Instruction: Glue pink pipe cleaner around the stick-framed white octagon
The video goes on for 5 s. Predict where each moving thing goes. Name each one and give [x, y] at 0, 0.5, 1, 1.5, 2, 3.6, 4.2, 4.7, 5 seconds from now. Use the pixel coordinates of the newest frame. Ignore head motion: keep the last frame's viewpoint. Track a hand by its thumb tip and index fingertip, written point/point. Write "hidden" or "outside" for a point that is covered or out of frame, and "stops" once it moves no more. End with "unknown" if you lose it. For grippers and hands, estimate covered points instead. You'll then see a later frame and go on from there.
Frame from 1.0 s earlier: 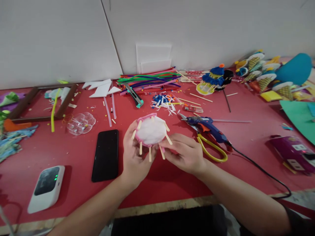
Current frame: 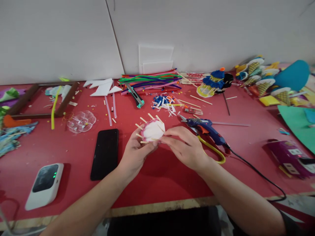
left hand: [158, 142]/[147, 125] [161, 146]/[147, 123] [161, 148]/[147, 126] [160, 147]/[147, 126] [161, 148]/[144, 125] [163, 144]/[146, 125] [160, 147]/[149, 128] [160, 147]/[147, 129] [164, 145]/[151, 130]
right hand: [169, 140]/[159, 141] [168, 142]/[160, 144] [166, 144]/[158, 147] [167, 151]/[163, 152] [166, 150]/[161, 147] [164, 157]/[164, 147] [161, 155]/[155, 148] [160, 156]/[157, 149] [162, 157]/[167, 141]

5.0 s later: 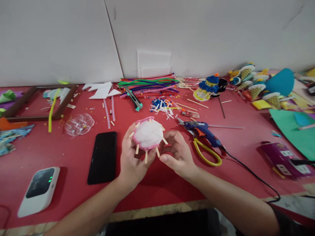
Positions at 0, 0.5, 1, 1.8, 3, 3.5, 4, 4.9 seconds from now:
white octagon with wooden sticks and pink pipe cleaner trim: [149, 134] [151, 134] [156, 137] [155, 141] [163, 134] [162, 130] [156, 132] [156, 132]
left hand: [162, 147]/[149, 132] [159, 148]/[150, 131] [157, 151]/[145, 124] [155, 144]/[150, 139] [157, 146]/[150, 143] [160, 149]/[158, 144] [166, 154]/[165, 149] [161, 149]/[157, 141]
right hand: [160, 159]/[165, 144] [158, 148]/[158, 149] [157, 152]/[160, 152] [160, 148]/[161, 151] [161, 146]/[166, 152] [161, 142]/[163, 149] [158, 144]/[160, 152] [159, 142]/[162, 149]

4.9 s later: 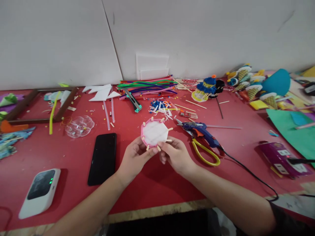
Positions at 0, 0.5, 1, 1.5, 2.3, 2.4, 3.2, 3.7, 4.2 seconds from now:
right hand: [157, 143]/[160, 149] [156, 142]/[158, 149] [153, 151]/[154, 148] [156, 149]/[151, 145] [164, 146]/[152, 145] [163, 147]/[152, 145] [160, 150]/[152, 147] [160, 149]/[153, 146] [163, 147]/[155, 146]

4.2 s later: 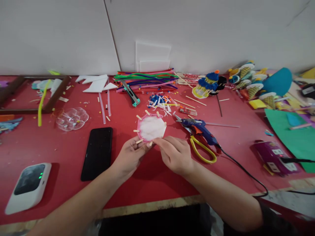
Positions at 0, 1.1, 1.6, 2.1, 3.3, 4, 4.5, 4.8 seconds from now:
left hand: [156, 146]/[151, 143] [147, 137]/[149, 137] [146, 136]/[150, 140] [152, 144]/[148, 140] [153, 142]/[150, 141] [152, 141]/[147, 138] stops
right hand: [161, 143]/[153, 143] [159, 143]/[150, 142] [152, 145]/[150, 142] [159, 141]/[152, 141] [157, 143]/[153, 141] [153, 140]/[159, 142] [150, 143]/[151, 141] [152, 142]/[153, 142]

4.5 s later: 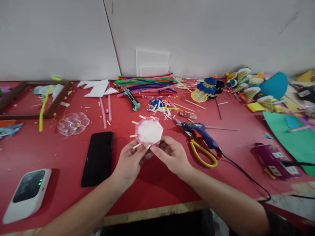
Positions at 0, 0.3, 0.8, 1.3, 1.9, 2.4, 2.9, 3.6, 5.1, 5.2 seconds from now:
white octagon with wooden sticks and pink pipe cleaner trim: [149, 132] [149, 133] [149, 132] [150, 132] [148, 132] [149, 132] [140, 128] [135, 125] [142, 129] [142, 128]
blue hot glue gun: [199, 131] [199, 131] [199, 131] [199, 131] [199, 131] [199, 131] [199, 131] [208, 117] [181, 152] [181, 152]
left hand: [153, 145]/[148, 142] [153, 146]/[149, 141] [154, 146]/[150, 142] [154, 146]/[151, 143] [153, 146]/[149, 145] [155, 146]/[151, 143] [147, 141]/[144, 140] [144, 138]/[140, 139] [147, 141]/[145, 141] [147, 141]/[144, 141]
right hand: [151, 148]/[152, 145] [153, 146]/[154, 147] [155, 144]/[153, 146] [154, 145]/[157, 145] [155, 149]/[152, 151] [154, 150]/[155, 161] [180, 136]/[176, 138] [202, 128]/[205, 121] [178, 153]/[174, 151] [178, 152]/[175, 151]

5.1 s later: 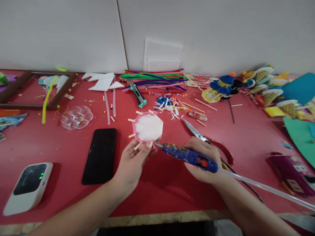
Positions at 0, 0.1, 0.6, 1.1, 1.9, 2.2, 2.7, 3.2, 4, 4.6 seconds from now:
white octagon with wooden sticks and pink pipe cleaner trim: [148, 128] [148, 127] [148, 128] [148, 128] [137, 124] [137, 124] [140, 125] [137, 125] [145, 130] [148, 129]
blue hot glue gun: [191, 157] [191, 157] [191, 157] [189, 158] [185, 137] stops
left hand: [153, 142]/[150, 141] [153, 142]/[150, 141] [153, 142]/[149, 141] [152, 141]/[149, 137] [146, 138]/[141, 139] [146, 138]/[140, 139] [147, 139]/[142, 140] [146, 139]/[137, 140] [154, 144]/[150, 144] [154, 144]/[149, 140]
right hand: [187, 157]/[183, 154] [187, 156]/[183, 155] [187, 157]/[183, 154] [188, 157]/[183, 153] [194, 133]/[193, 133] [208, 128]/[201, 126] [200, 140]/[203, 135] [193, 95]/[186, 97] [152, 150]/[151, 146] [158, 142]/[165, 139]

